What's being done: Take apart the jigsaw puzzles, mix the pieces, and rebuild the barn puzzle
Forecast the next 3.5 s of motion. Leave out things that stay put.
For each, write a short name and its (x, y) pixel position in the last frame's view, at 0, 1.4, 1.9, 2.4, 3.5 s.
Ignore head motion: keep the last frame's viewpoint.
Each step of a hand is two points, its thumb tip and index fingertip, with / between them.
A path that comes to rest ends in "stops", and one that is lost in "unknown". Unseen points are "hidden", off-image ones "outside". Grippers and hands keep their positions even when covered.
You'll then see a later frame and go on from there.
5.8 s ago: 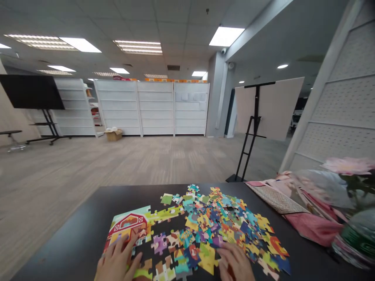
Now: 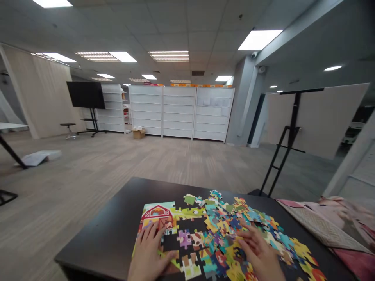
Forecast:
right hand: (240, 240)/(239, 228) (284, 269)/(285, 257) (289, 276)/(278, 257) (247, 224)/(255, 234) (167, 241)/(163, 239)

